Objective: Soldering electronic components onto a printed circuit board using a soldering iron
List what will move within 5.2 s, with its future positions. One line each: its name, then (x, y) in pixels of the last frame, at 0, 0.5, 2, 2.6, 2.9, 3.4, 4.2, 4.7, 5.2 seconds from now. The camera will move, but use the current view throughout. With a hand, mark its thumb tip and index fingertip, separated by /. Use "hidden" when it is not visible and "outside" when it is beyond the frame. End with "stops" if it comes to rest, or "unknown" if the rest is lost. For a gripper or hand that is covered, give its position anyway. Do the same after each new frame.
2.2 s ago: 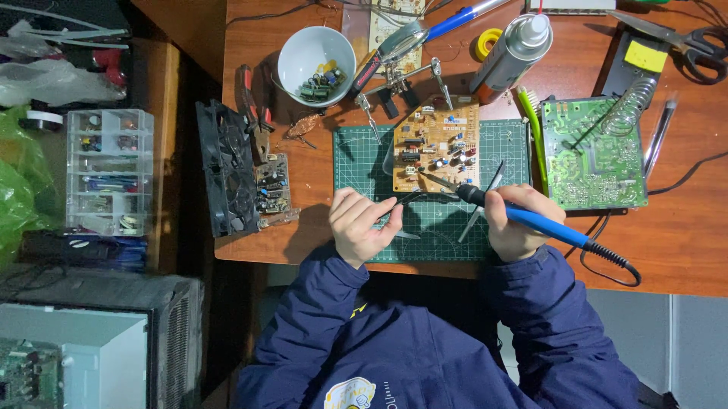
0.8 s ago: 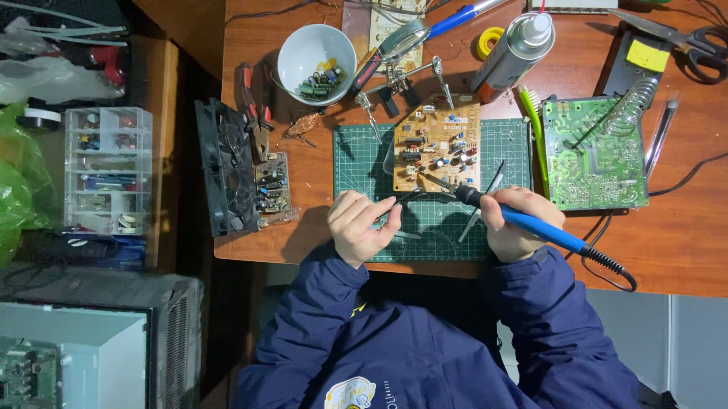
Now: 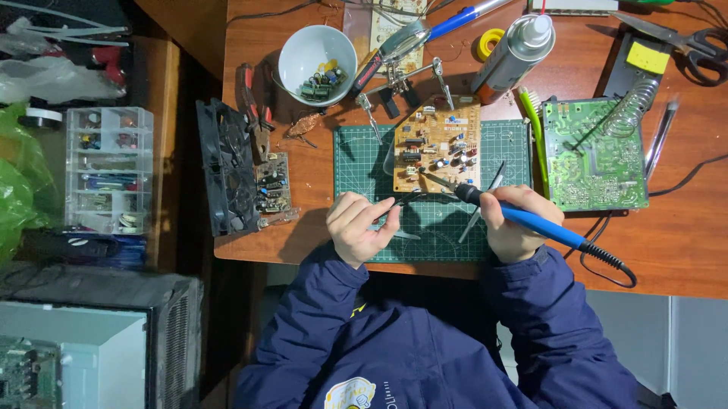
black tweezers: (397, 202) (396, 203) (398, 205) (397, 205) (393, 207) (379, 199) (380, 198) (373, 197) (371, 194)
left hand: (397, 205)/(394, 202) (399, 204)/(393, 202) (398, 206)/(396, 204) (397, 205)/(393, 202) (394, 207)/(389, 203) (379, 197)/(379, 192) (378, 197)/(381, 191) (369, 199)/(376, 191) (367, 200)/(376, 185)
right hand: (483, 187)/(491, 198) (481, 194)/(489, 203) (489, 192)/(492, 203) (483, 189)/(490, 200) (485, 189)/(490, 201) (504, 194)/(502, 202) (492, 191)/(494, 201) (494, 193)/(496, 202) (488, 191)/(491, 201)

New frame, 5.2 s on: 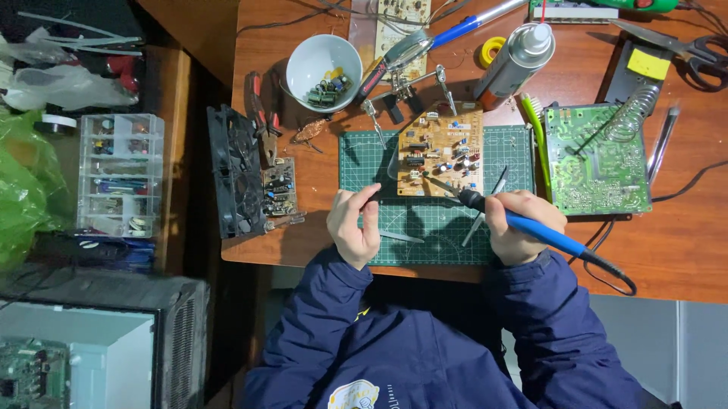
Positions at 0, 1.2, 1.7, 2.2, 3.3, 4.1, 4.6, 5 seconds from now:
blue soldering iron: (529, 225) (544, 235) (553, 234) (547, 231) (530, 226) stops
black tweezers: (375, 197) (417, 217) (398, 202) (396, 193) stops
left hand: (371, 203)/(380, 188) (418, 211)/(413, 217) (399, 200)/(406, 196) (400, 192)/(402, 188) stops
right hand: (491, 194)/(494, 204) (513, 215)/(507, 210) (525, 207)/(516, 205) (522, 205)/(514, 205) (491, 196)/(490, 205) stops

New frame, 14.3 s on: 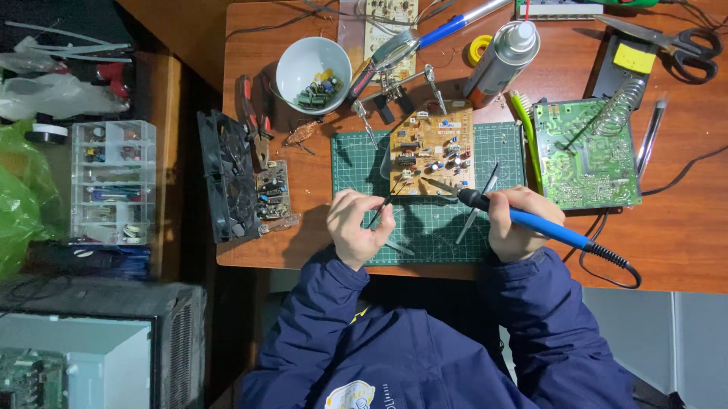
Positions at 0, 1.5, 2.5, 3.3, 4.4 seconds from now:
blue soldering iron: (531, 222) (574, 223) (584, 223) stops
black tweezers: (383, 204) (375, 187) (402, 223) (428, 219) (425, 208)
left hand: (388, 202)/(384, 201) (373, 194)/(373, 196) (422, 202)/(397, 217) (430, 192)/(417, 201) (439, 226)/(409, 210)
right hand: (496, 189)/(490, 199) (555, 191)/(539, 204) (564, 191)/(546, 201) stops

